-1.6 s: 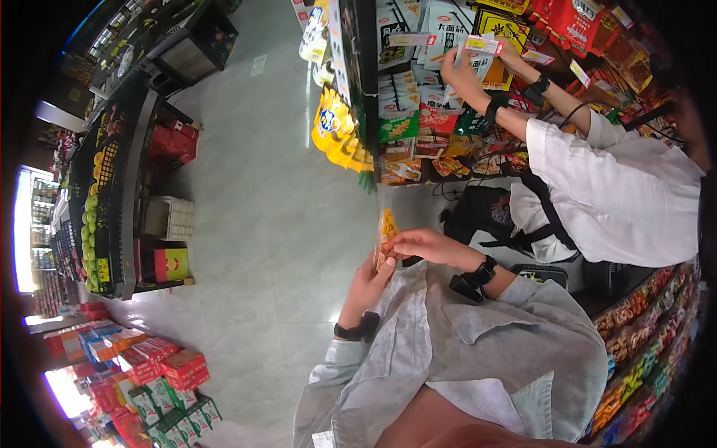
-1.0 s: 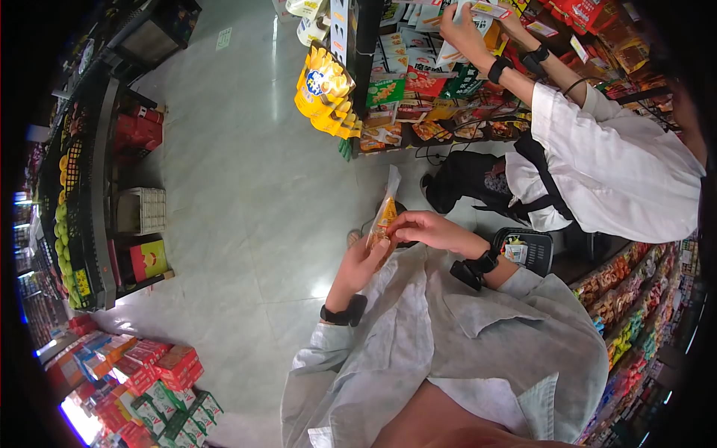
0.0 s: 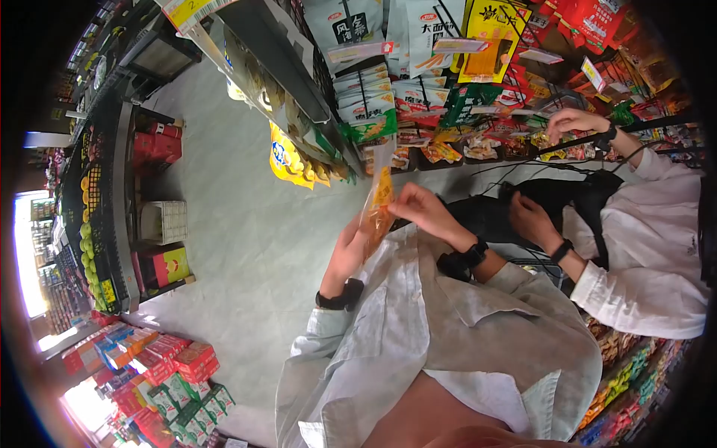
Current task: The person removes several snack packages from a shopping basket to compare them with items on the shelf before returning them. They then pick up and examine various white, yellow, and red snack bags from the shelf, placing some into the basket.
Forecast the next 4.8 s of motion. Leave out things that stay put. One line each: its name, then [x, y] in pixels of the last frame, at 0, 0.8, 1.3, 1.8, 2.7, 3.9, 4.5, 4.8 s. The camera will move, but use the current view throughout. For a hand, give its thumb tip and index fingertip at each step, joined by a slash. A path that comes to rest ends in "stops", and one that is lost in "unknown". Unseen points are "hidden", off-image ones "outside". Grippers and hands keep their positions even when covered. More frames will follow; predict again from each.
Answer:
clear snack packet with yellow label: [380, 199] [368, 259] [437, 263] [494, 264] [510, 192] [620, 210] [643, 187] [643, 182]
left hand: [368, 224]/[378, 211] [362, 289]/[371, 281] [430, 290]/[434, 279] [488, 285]/[488, 276] [495, 198]/[496, 202] [607, 209]/[603, 209] [630, 183]/[627, 179] [632, 184]/[629, 182]
right hand: [393, 210]/[395, 205] [383, 281]/[382, 262] [451, 284]/[446, 274] [502, 279]/[495, 269] [517, 227]/[510, 211] [618, 223]/[615, 217] [646, 195]/[643, 191] [649, 188]/[646, 184]

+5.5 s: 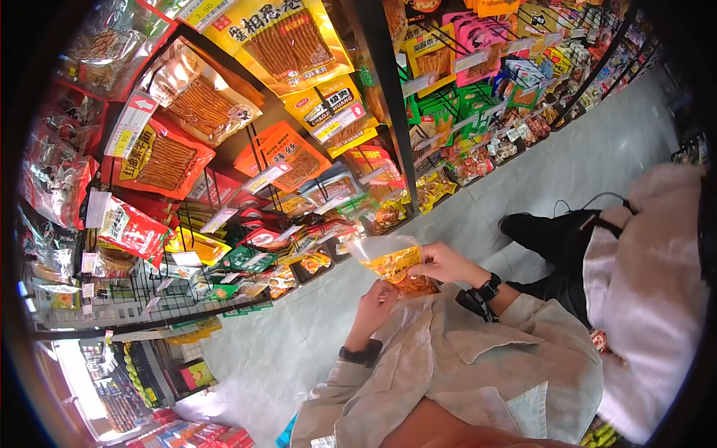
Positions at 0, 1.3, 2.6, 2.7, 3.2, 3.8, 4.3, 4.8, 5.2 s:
clear snack packet with yellow label: [398, 267] [363, 266] [530, 229] [536, 227] [465, 238] [343, 304] [293, 337] [241, 335] [224, 327]
left hand: [395, 293]/[392, 287] [355, 286]/[366, 279] [523, 246]/[516, 245] [527, 246]/[520, 244] [470, 282]/[463, 274] [352, 345]/[360, 335] [307, 367]/[317, 362] [252, 356]/[259, 352] [231, 345]/[238, 342]
right hand: [410, 273]/[404, 264] [368, 276]/[366, 258] [539, 242]/[531, 229] [545, 241]/[538, 228] [480, 248]/[469, 243] [367, 312]/[361, 308] [314, 342]/[307, 339] [249, 336]/[249, 333] [232, 328]/[232, 325]

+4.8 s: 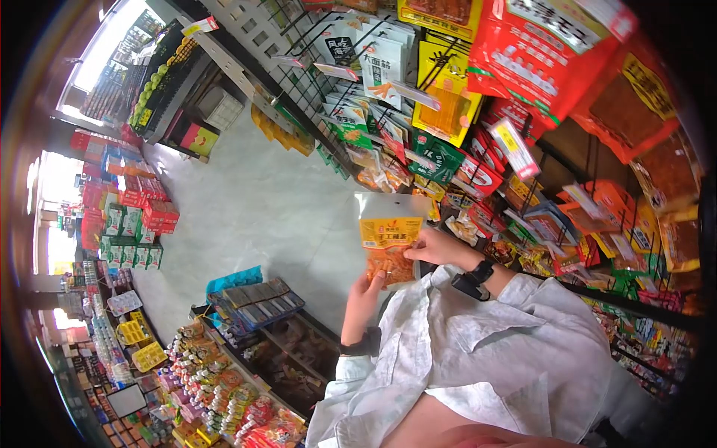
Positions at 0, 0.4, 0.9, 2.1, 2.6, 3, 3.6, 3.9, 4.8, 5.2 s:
clear snack packet with yellow label: [391, 237] [382, 210] [370, 232] [452, 255] [463, 219] [484, 219] [484, 215] [483, 201] [468, 199] [460, 198]
left hand: [381, 273]/[386, 272] [361, 230]/[368, 231] [319, 237]/[326, 238] [451, 254]/[451, 244] [468, 226]/[470, 224] [489, 219]/[493, 218] [491, 207]/[495, 204] [486, 216]/[490, 213] [346, 258]/[342, 260] [321, 249]/[321, 249]
right hand: [407, 256]/[401, 246] [384, 215]/[380, 207] [336, 232]/[340, 216] [473, 293]/[481, 284] [503, 334]/[505, 330] [515, 337]/[517, 333] [515, 328]/[515, 324] [509, 331]/[511, 326] [417, 363]/[421, 359] [370, 373]/[374, 369]

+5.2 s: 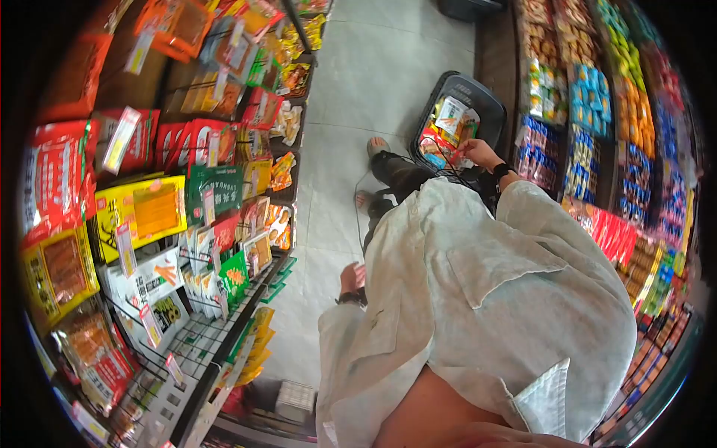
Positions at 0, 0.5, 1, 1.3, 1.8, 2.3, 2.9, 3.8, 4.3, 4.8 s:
red snack bag with white logo: [435, 146] [435, 146] [435, 146] [426, 141] [453, 120] [482, 99] [453, 243] [422, 182] [476, 131] [514, 131]
orange spicy strip packet: hidden hidden hidden hidden [452, 115] [466, 81] [396, 199] [548, 143] [560, 109] [543, 130]
left hand: [355, 262]/[358, 260] [383, 258]/[389, 261] [404, 307]/[400, 310] [418, 315]/[411, 318] [415, 284]/[405, 279] [429, 198]/[413, 186] [430, 252]/[427, 229] [409, 193]/[408, 183] [483, 144]/[477, 141] [528, 160]/[497, 121]
right hand: [466, 154]/[460, 151] [487, 181]/[484, 181] [450, 145]/[451, 143] [431, 137]/[431, 133] [466, 126]/[465, 125] [496, 97]/[490, 94] [472, 223]/[459, 201] [578, 117]/[559, 117] [577, 98]/[562, 99] [546, 142]/[547, 139]

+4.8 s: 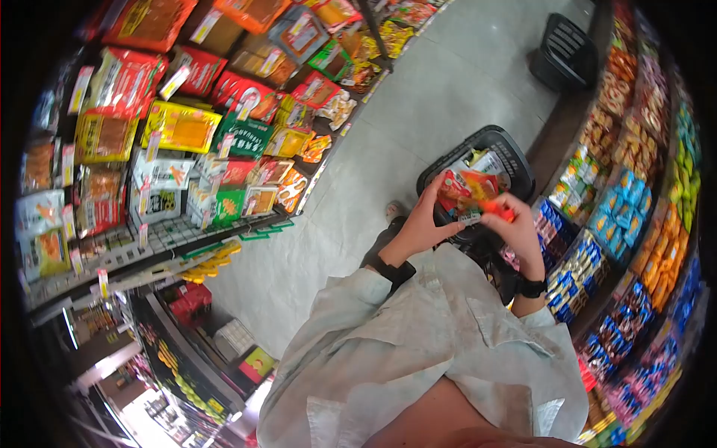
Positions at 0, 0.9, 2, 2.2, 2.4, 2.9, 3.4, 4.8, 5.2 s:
orange spicy strip packet: [488, 202] [265, 232] [325, 93] [353, 75] [367, 59] [370, 10] outside outside outside
left hand: [459, 225]/[441, 173] [270, 240]/[262, 217] [319, 120]/[317, 119] [344, 99]/[340, 98] [356, 81]/[352, 82] [357, 20]/[358, 23] outside outside outside
right hand: [485, 216]/[491, 213] [275, 227]/[272, 224] [340, 71]/[340, 64] [369, 58]/[370, 51] [380, 45]/[380, 38] outside outside outside outside

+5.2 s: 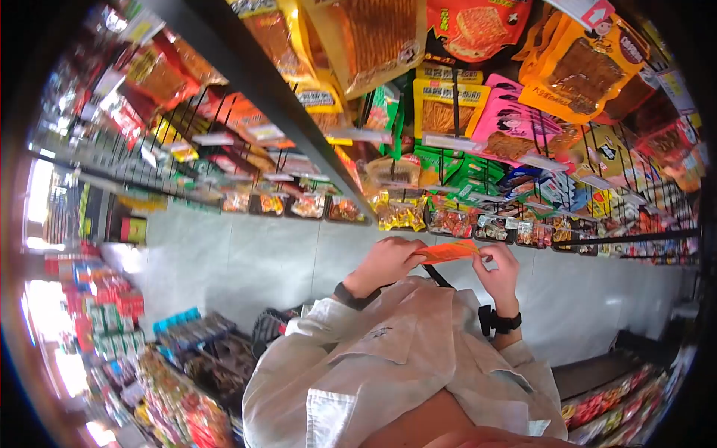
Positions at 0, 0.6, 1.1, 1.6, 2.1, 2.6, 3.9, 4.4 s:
orange spicy strip packet: [445, 252] [437, 302] [282, 307] [248, 306] [218, 244] [202, 230] [143, 231] [139, 222]
left hand: [424, 260]/[422, 249] [421, 325]/[420, 318] [268, 315]/[274, 304] [239, 316]/[243, 306] [216, 274]/[217, 270] [196, 258]/[193, 256] [138, 239]/[136, 238] [138, 243]/[139, 233]
right hand: [478, 255]/[482, 254] [456, 279]/[460, 275] [341, 308]/[341, 286] [261, 312]/[261, 300] [227, 244]/[230, 238] [212, 231]/[217, 227] [147, 226]/[147, 224] [142, 244]/[144, 239]

